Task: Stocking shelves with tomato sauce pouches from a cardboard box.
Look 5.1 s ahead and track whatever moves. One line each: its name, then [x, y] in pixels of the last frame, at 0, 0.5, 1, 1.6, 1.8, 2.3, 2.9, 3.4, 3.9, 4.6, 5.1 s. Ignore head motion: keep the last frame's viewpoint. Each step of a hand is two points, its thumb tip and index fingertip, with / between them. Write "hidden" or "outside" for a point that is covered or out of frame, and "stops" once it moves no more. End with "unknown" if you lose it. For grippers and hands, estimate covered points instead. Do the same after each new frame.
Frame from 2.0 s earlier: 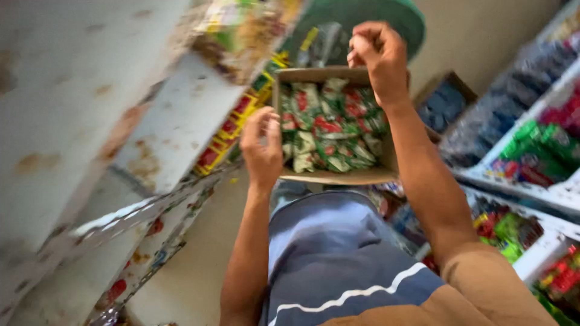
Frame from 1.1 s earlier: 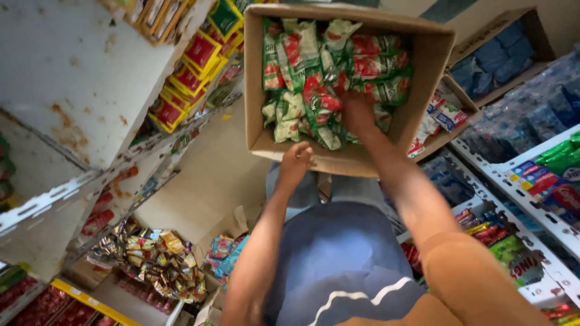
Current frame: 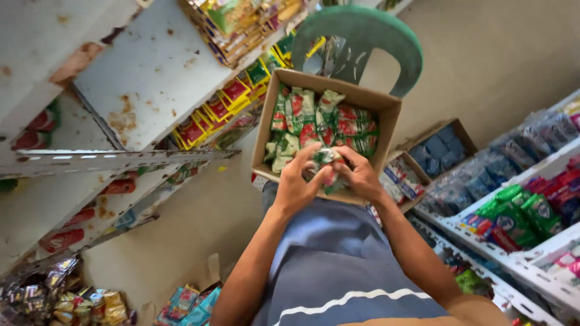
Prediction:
green tomato sauce pouch: [324, 165] [332, 177] [344, 172] [340, 184] [329, 197] [319, 216] [264, 200] [301, 174] [285, 161] [100, 140] outside
left hand: [328, 171]/[319, 148] [318, 175]/[325, 166] [334, 165]/[322, 174] [322, 178]/[315, 184] [310, 189]/[301, 195] [312, 226]/[310, 209] [260, 183]/[265, 179] [259, 169]/[262, 166] [259, 169]/[268, 163] [129, 190]/[128, 180] [24, 115]/outside
right hand: [334, 166]/[329, 153] [342, 167]/[340, 159] [355, 172]/[362, 162] [364, 176]/[366, 173] [357, 184]/[360, 180] [346, 193]/[350, 187] [351, 170]/[346, 150] [348, 168]/[337, 162] [300, 165]/[304, 124] [138, 177]/[121, 137] [1, 60]/[2, 41]

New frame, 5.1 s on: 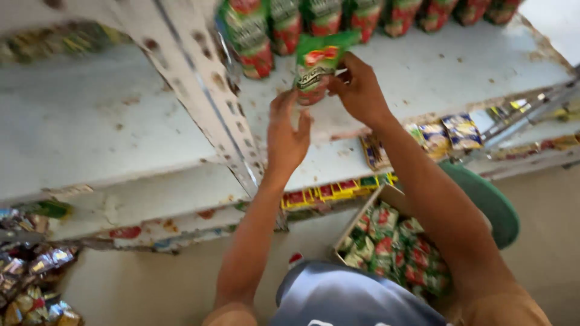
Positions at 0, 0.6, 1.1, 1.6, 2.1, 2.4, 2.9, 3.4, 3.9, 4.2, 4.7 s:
green tomato sauce pouch: [317, 67] [308, 42] [300, 41] [292, 46] stops
green tomato sauce pouch: hidden hidden hidden hidden [435, 232] [435, 232] [431, 238] [438, 245] [528, 225] [512, 204] [388, 90]
left hand: [305, 111]/[294, 91] [312, 78]/[304, 52] [317, 78]/[298, 58] [307, 79]/[287, 54] [389, 175]/[389, 167] [393, 251]/[389, 250] [370, 263]/[367, 262] [388, 267]/[385, 251] [457, 257]/[458, 238] [455, 238]/[448, 210] [370, 123]/[361, 104]
right hand: [324, 78]/[330, 70] [326, 39]/[328, 38] [313, 58]/[312, 52] [361, 79]/[362, 65] [453, 216]/[450, 213] [418, 257]/[423, 252] [420, 255]/[422, 247] [422, 260]/[421, 255] [494, 241]/[495, 226] [496, 220]/[494, 218] [371, 131]/[374, 126]

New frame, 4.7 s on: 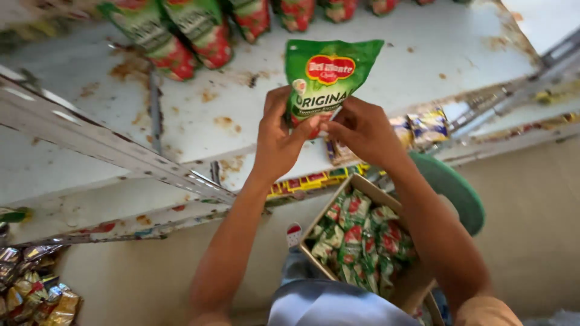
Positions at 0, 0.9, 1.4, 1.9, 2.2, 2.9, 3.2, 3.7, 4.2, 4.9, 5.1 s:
green tomato sauce pouch: [324, 83] [246, 61] [248, 0] stops
green tomato sauce pouch: [354, 225] [354, 225] [354, 225] [354, 225] [354, 225] [365, 233] [379, 230] [400, 196] [372, 117] [310, 1] [306, 1]
left hand: [316, 119]/[307, 97] [258, 68]/[248, 63] [258, 79]/[238, 57] [375, 181]/[377, 169] [355, 244]/[349, 243] [343, 280]/[340, 276] [360, 260]/[352, 251] [400, 203]/[396, 188] [374, 128]/[362, 99] [308, 50]/[292, 20] [312, 52]/[288, 18]
right hand: [324, 126]/[329, 119] [281, 61]/[277, 51] [324, 67]/[322, 57] [442, 145]/[439, 144] [393, 204]/[390, 203] [374, 229]/[376, 226] [398, 234]/[405, 236] [437, 222]/[428, 203] [379, 143]/[384, 115] [328, 12]/outside [323, 10]/outside

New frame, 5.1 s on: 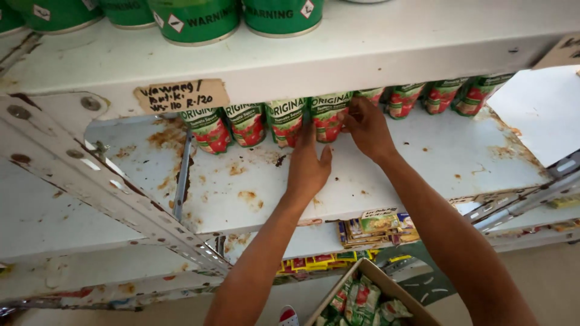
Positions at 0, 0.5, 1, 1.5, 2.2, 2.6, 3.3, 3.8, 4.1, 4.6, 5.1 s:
green tomato sauce pouch: hidden hidden hidden hidden [379, 316] [396, 305] [412, 300] [437, 299] [429, 303] [471, 315] [464, 318]
left hand: [329, 145]/[312, 118] [330, 146]/[317, 126] [334, 166]/[323, 148] [368, 318]/[366, 302] outside [365, 325]/outside [389, 279]/[405, 276] [422, 292]/[423, 261] [440, 306]/[429, 286] [451, 312]/[455, 299] [459, 318]/[471, 312]
right hand: [340, 115]/[345, 107] [343, 126]/[350, 109] [397, 171]/[401, 156] [421, 271]/[422, 267] [373, 315]/[374, 304] [397, 323]/[400, 321] outside/[432, 320] [421, 324]/[429, 297] [399, 323]/[406, 305] [457, 316]/[442, 304] [448, 323]/[450, 315]

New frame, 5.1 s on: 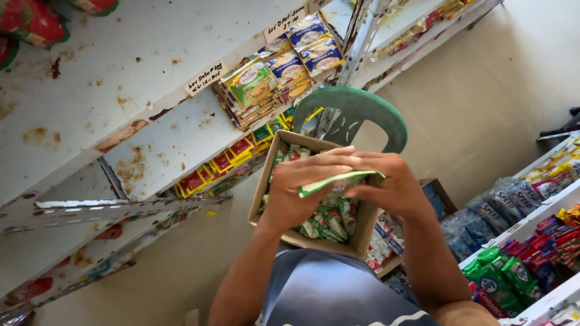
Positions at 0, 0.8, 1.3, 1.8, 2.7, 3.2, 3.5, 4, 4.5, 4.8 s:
green tomato sauce pouch: [337, 183] [310, 141] [218, 15] outside outside stops
green tomato sauce pouch: hidden hidden hidden hidden hidden [290, 157] [290, 157] [297, 160] [306, 197] [319, 212]
left hand: [343, 181]/[350, 170] [305, 170]/[284, 103] [227, 90]/[204, 62] [161, 13]/outside [183, 107]/[164, 84] [296, 225]/[296, 220] [300, 239]/[301, 234] [285, 239]/[285, 235] [311, 210]/[306, 186] [320, 217]/[314, 212]
right hand: [349, 185]/[351, 176] [322, 176]/[311, 152] [241, 82]/[237, 53] outside [243, 27]/[244, 13] [324, 177]/[325, 175] [315, 193]/[314, 191] [303, 181]/[303, 186] [319, 207]/[314, 192] [343, 193]/[342, 188]

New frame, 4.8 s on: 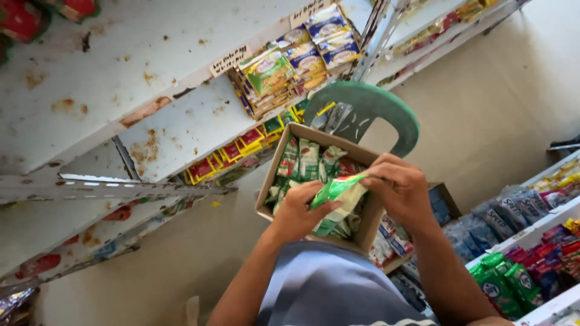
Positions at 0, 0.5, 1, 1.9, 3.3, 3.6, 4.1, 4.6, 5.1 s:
green tomato sauce pouch: [338, 199] [345, 186] [342, 174] [332, 61] outside outside outside hidden hidden
left hand: [337, 206]/[331, 200] [344, 180]/[346, 175] [333, 150]/[323, 165] [311, 130]/[307, 82] outside outside [264, 107]/[266, 91] [310, 213]/[309, 211] [301, 232]/[301, 232]
right hand: [363, 182]/[362, 177] [342, 188]/[343, 180] [368, 163]/[375, 140] [334, 122]/[318, 88] outside outside [351, 67]/[356, 51] [364, 197]/[364, 194] [346, 182]/[347, 178]

